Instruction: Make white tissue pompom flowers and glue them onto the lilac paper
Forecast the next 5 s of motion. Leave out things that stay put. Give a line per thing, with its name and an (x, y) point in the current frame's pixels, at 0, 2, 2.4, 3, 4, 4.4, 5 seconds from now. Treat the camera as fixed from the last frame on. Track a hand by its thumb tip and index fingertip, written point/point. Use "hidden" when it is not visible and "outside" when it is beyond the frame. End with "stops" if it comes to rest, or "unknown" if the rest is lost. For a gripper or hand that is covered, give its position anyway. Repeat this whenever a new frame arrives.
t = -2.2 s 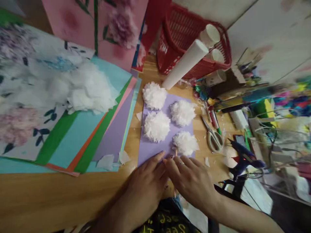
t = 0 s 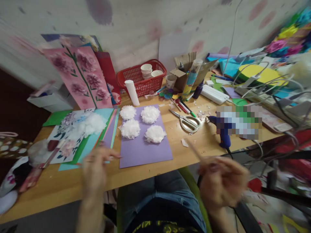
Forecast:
thin wooden stick: (198, 155) hidden (127, 147) (127, 147) (127, 147) (127, 147) hidden
blue hot glue gun: (223, 128) hidden hidden (191, 126) (155, 140) (155, 136) (175, 136)
long translucent glue stick: hidden (137, 83) (126, 73) (54, 9) (168, 64) (176, 68) (227, 123)
left hand: (123, 148)/(124, 155) (138, 83)/(137, 80) unknown

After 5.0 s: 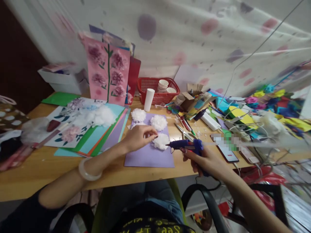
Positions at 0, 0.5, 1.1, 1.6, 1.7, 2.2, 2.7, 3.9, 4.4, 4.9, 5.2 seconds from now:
blue hot glue gun: (190, 147) (176, 158) (175, 158) (176, 158) (176, 158) (173, 156) (172, 156) (174, 158) stops
long translucent glue stick: (236, 145) (215, 188) (212, 190) (213, 190) (212, 190) (207, 185) (207, 184) (210, 190) (215, 188) (213, 190) (212, 191)
left hand: (157, 135)/(158, 136) (145, 145)/(147, 147) (146, 146)/(146, 149) (146, 146)/(146, 149) (146, 146)/(146, 148) (146, 146)/(146, 148) (146, 145)/(146, 148) (146, 145)/(146, 148) (206, 182)/(206, 179) (182, 158)/(183, 156) (152, 146)/(153, 149)
right hand: (180, 150)/(185, 160) (169, 155)/(172, 167) (169, 156)/(176, 169) (170, 155)/(176, 168) (170, 155)/(176, 168) (166, 155)/(169, 164) (166, 154)/(170, 165) (167, 156)/(169, 163) (170, 163)/(170, 164) unknown

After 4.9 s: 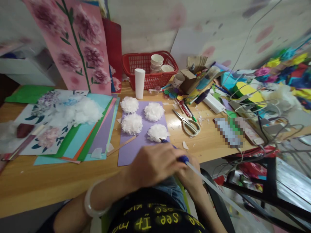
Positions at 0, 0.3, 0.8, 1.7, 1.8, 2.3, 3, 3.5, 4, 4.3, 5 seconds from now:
long translucent glue stick: (219, 190) (217, 189) (218, 191) (219, 192) (220, 193) (219, 196) (217, 197) (216, 195) (213, 194) (212, 194) (217, 193)
left hand: (181, 160)/(183, 157) (146, 144)/(148, 146) (140, 146)/(131, 153) stops

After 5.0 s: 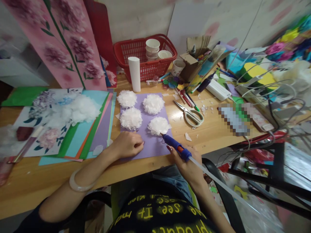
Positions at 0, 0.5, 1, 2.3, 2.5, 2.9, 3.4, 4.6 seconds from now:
blue hot glue gun: (177, 147) (181, 146) (183, 145) (180, 150) (183, 151) (180, 149) (174, 150) (176, 149)
long translucent glue stick: (223, 185) (227, 186) (228, 183) (231, 194) (233, 195) (227, 188) (215, 189) (219, 189)
right hand: (170, 146)/(173, 155) (174, 146)/(177, 155) (176, 144)/(177, 151) (172, 149)/(173, 156) (173, 150)/(174, 156) (171, 148)/(175, 157) (166, 149)/(175, 160) (168, 148)/(176, 158)

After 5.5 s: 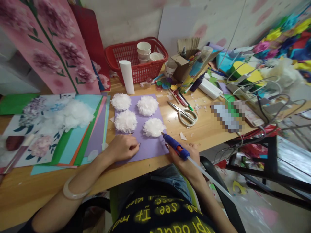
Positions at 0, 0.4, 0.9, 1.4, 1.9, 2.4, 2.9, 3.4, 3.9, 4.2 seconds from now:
blue hot glue gun: (176, 146) (171, 150) (142, 154) (148, 154) (153, 154) (159, 155) (162, 155) (171, 152) (241, 147) (243, 123)
long translucent glue stick: (218, 184) (217, 189) (208, 179) (206, 179) (208, 182) (212, 181) (218, 177) (225, 167) (276, 178) (253, 139)
left hand: (138, 143)/(129, 152) (137, 144)/(129, 151) (136, 145)/(130, 152) (136, 145)/(130, 151) (136, 144)/(130, 152) (137, 144)/(130, 151) (137, 144)/(130, 151) (136, 144)/(130, 151) (135, 143)/(126, 153) (121, 144)/(118, 142)
right hand: (168, 145)/(171, 152) (164, 147)/(173, 158) (156, 147)/(162, 155) (155, 148)/(164, 156) (156, 148)/(165, 157) (156, 148)/(166, 158) (161, 149)/(170, 159) (167, 145)/(169, 149) (211, 132)/(206, 143) (216, 118)/(213, 126)

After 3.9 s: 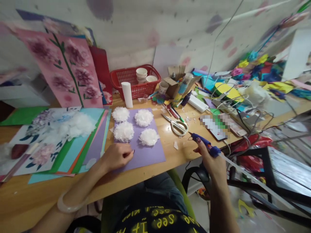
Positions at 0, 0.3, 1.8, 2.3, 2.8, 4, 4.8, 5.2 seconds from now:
thin wooden stick: hidden (120, 149) hidden hidden hidden (179, 148) (184, 149) (179, 151)
blue hot glue gun: (207, 145) (213, 130) hidden hidden (205, 131) stops
long translucent glue stick: (253, 179) (234, 146) hidden hidden hidden (226, 137) stops
small white tissue piece: hidden hidden (69, 119) (61, 116) (91, 124) (145, 145) (148, 150) (152, 153)
left hand: (131, 150)/(123, 160) (118, 151)/(115, 149) (67, 121)/(70, 118) (61, 115)/(63, 115) (89, 122)/(93, 121) (147, 144)/(149, 147) (150, 150)/(150, 151) (155, 153)/(156, 152)
right hand: (198, 140)/(195, 151) (202, 128)/(201, 136) unknown

